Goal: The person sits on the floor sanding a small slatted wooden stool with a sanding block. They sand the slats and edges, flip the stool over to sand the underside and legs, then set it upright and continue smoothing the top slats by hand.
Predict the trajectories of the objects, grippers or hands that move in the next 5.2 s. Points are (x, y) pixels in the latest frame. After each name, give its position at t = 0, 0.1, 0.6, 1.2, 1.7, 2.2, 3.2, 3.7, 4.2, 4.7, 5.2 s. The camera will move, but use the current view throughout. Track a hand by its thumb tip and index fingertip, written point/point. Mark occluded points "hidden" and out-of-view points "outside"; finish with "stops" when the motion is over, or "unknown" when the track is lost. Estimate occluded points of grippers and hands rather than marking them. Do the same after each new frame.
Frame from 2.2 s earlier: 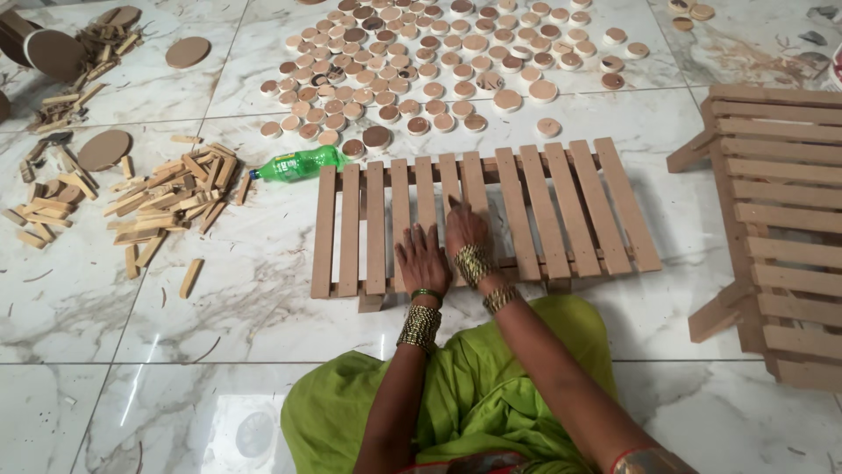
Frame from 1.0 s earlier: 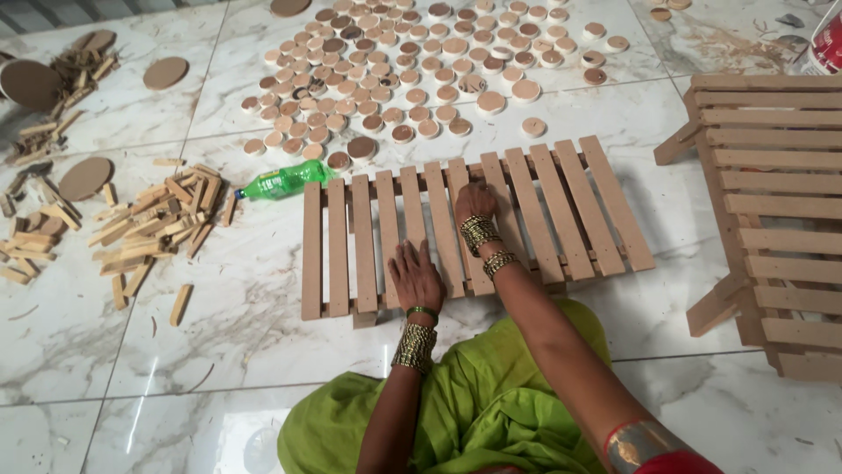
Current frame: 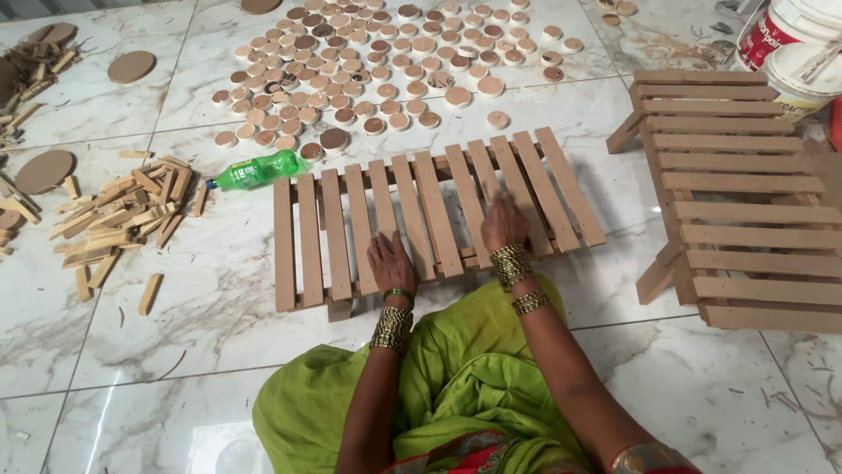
small slatted wooden stool: (432, 219) (432, 219) (432, 219) (432, 219) (432, 219) (432, 219) (432, 219) (429, 217) (433, 194) (422, 161) (415, 142)
brown sanding block: (497, 195) (499, 207) (473, 175) (465, 193) (521, 213) (494, 174) (547, 226) (574, 261) (581, 211) (516, 194) (512, 168)
left hand: (402, 256)/(391, 220) (402, 260)/(391, 222) (397, 252)/(389, 219) (395, 251)/(386, 216) (441, 240)/(418, 211) (452, 248)/(432, 217) (419, 259)/(408, 229) (282, 302)/(296, 282) (319, 263)/(302, 253) (318, 189)/(280, 197) (310, 181)/(313, 205)
right hand: (486, 198)/(488, 189) (485, 204)/(489, 200) (463, 175)/(467, 179) (460, 195)/(465, 196) (504, 207)/(509, 198) (486, 171)/(493, 172) (544, 220)/(534, 214) (585, 240)/(569, 237) (596, 192)/(586, 186) (515, 178)/(516, 177) (507, 150)/(504, 150)

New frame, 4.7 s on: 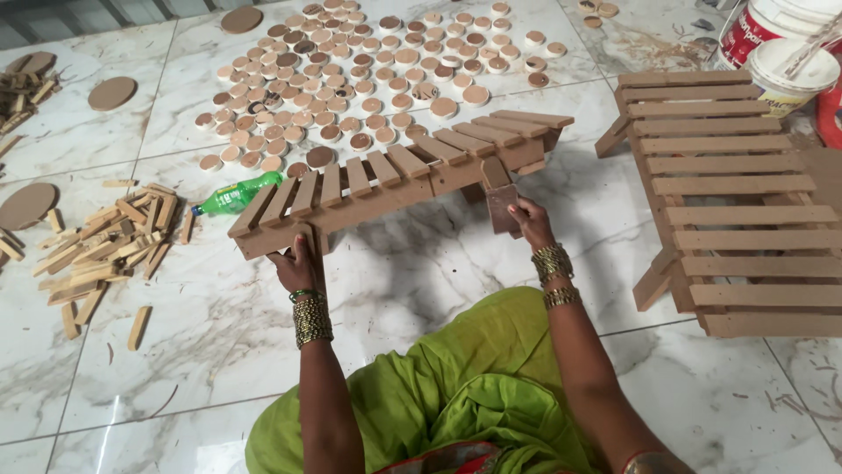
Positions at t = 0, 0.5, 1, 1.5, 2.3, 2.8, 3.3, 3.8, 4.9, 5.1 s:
small slatted wooden stool: (401, 184) (394, 167) (397, 192) (397, 212) stops
brown sanding block: (503, 208) (497, 183) (506, 206) (513, 221) (514, 201) (506, 191) (504, 188) (504, 187) (444, 231) (401, 239)
left hand: (298, 217)/(261, 226) (290, 209)/(295, 232) (288, 235)/(295, 257) (282, 249)/(288, 275) (280, 237)/(288, 269) (276, 224)/(284, 256) (275, 219)/(282, 251) (277, 218)/(282, 253) (287, 236)/(289, 265) (289, 237)/(286, 262)
right hand: (500, 192)/(502, 191) (490, 165)/(487, 165) (501, 188)/(497, 188) (509, 203)/(506, 198) (513, 185)/(526, 182) (506, 178)/(520, 171) (503, 174)/(516, 169) (503, 175)/(517, 168) (434, 219)/(443, 221) (392, 236)/(391, 225)

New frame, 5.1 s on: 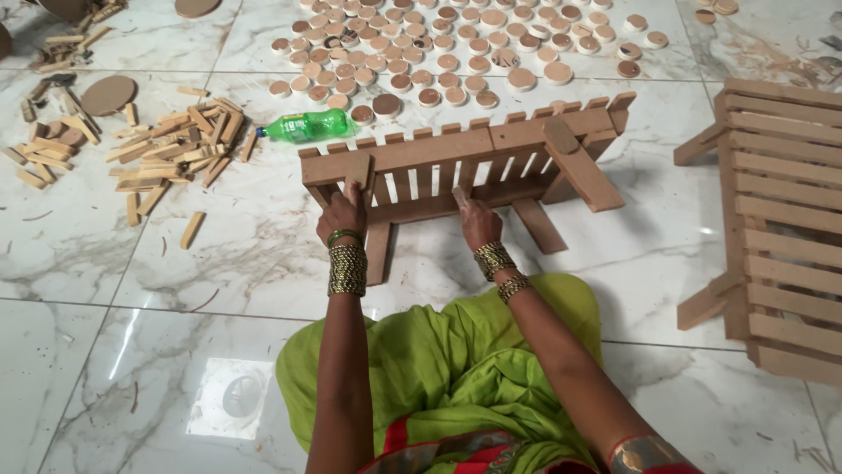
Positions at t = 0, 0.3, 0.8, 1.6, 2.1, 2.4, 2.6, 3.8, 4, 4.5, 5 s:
brown sanding block: (462, 200) (449, 170) (440, 194) (380, 209) (409, 202) (376, 216) (377, 226) (377, 257) (415, 241) (523, 177) (510, 185)
right hand: (454, 195)/(455, 184) (437, 156)/(442, 149) (428, 188)/(422, 173) (359, 208)/(348, 192) (395, 200)/(386, 178) (342, 220)/(337, 188) (359, 235)/(335, 216) (372, 253)/(364, 243) (404, 246)/(407, 238) (521, 177)/(519, 155) (495, 191)/(488, 163)

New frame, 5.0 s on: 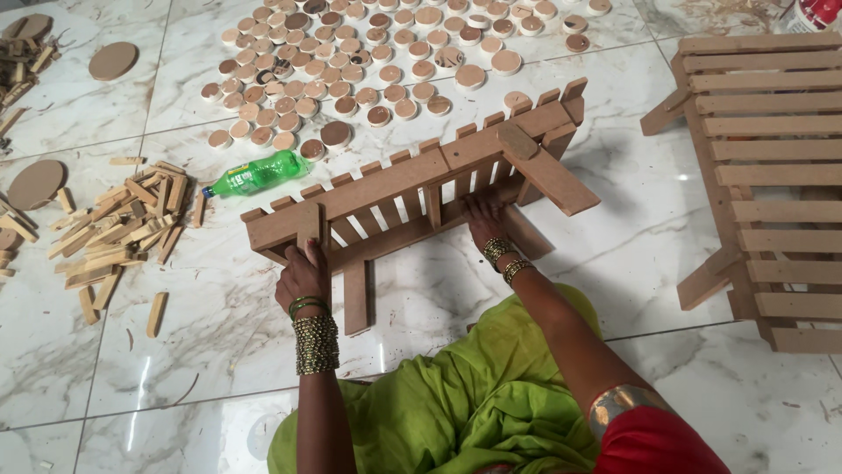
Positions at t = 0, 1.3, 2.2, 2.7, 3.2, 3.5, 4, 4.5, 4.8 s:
brown sanding block: (476, 201) (522, 233) (486, 244) (404, 184) (376, 202) (418, 181) (357, 203) (365, 209) (426, 177)
right hand: (463, 211)/(448, 183) (507, 232)/(510, 234) (495, 234)/(488, 222) (414, 183)/(393, 156) (390, 197)/(364, 169) (426, 186)/(409, 151) (362, 206)/(345, 174) (373, 211)/(352, 183) (432, 181)/(422, 151)

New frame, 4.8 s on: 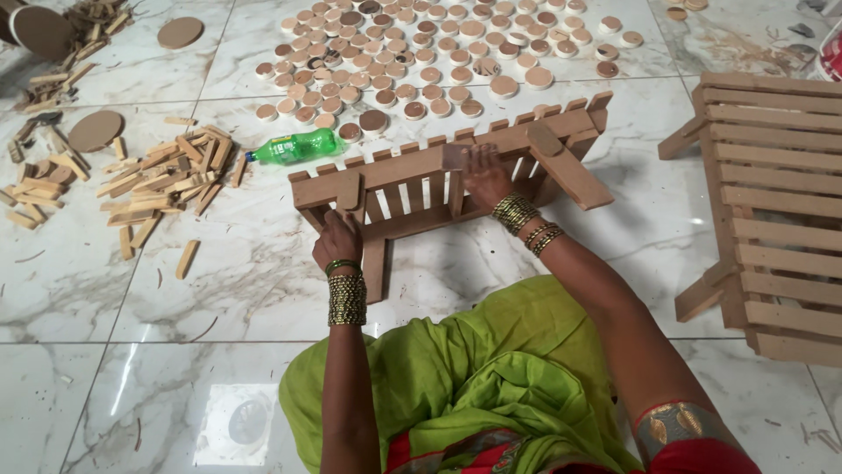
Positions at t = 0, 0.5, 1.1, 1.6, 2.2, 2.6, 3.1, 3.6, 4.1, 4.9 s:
small slatted wooden stool: (449, 180) (449, 182) (449, 181) (447, 180) (449, 182) (450, 181) (445, 184) (455, 189) (468, 193) (462, 185)
brown sanding block: (459, 157) (479, 153) (492, 148) (561, 125) (565, 190) (558, 185) (556, 174) (567, 139) (576, 141) (562, 151)
left hand: (350, 207)/(337, 216) (351, 208)/(337, 216) (350, 206)/(337, 216) (351, 207)/(338, 218) (353, 218)/(338, 223) (353, 218)/(341, 231) (360, 231)/(344, 242) (414, 260)/(396, 257) (442, 280)/(418, 272) (374, 251)/(335, 232)
right hand: (464, 161)/(460, 133) (489, 159)/(482, 129) (503, 149)/(496, 126) (568, 119)/(563, 118) (575, 200)/(579, 180) (561, 183)/(571, 166) (561, 172)/(576, 135) (571, 129)/(578, 98) (581, 136)/(585, 106) (568, 129)/(578, 94)

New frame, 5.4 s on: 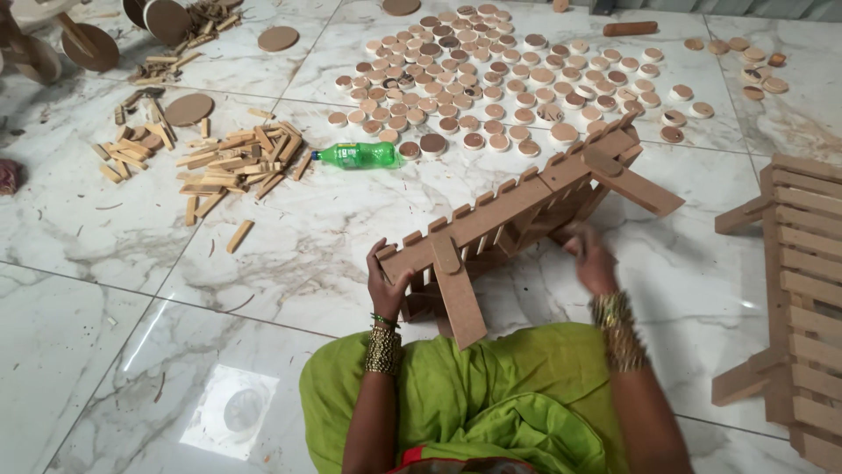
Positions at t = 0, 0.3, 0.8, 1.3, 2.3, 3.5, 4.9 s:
small slatted wooden stool: (509, 221) (507, 222) (510, 224) (572, 210) (603, 199) (592, 207) (543, 227)
brown sanding block: (568, 238) (475, 319) (463, 343) (552, 347) (538, 305) (518, 285) (500, 315)
left hand: (417, 262)/(382, 230) (421, 271)/(386, 243) (419, 274)/(398, 251) (487, 280)/(474, 251) (514, 268)/(524, 265) (459, 223)/(478, 232) (413, 283)/(449, 269)
right hand: (572, 232)/(568, 216) (465, 318)/(469, 288) (478, 345)/(482, 295) (537, 337)/(571, 298) (517, 296)/(550, 262) (501, 297)/(522, 246) (513, 314)/(484, 279)

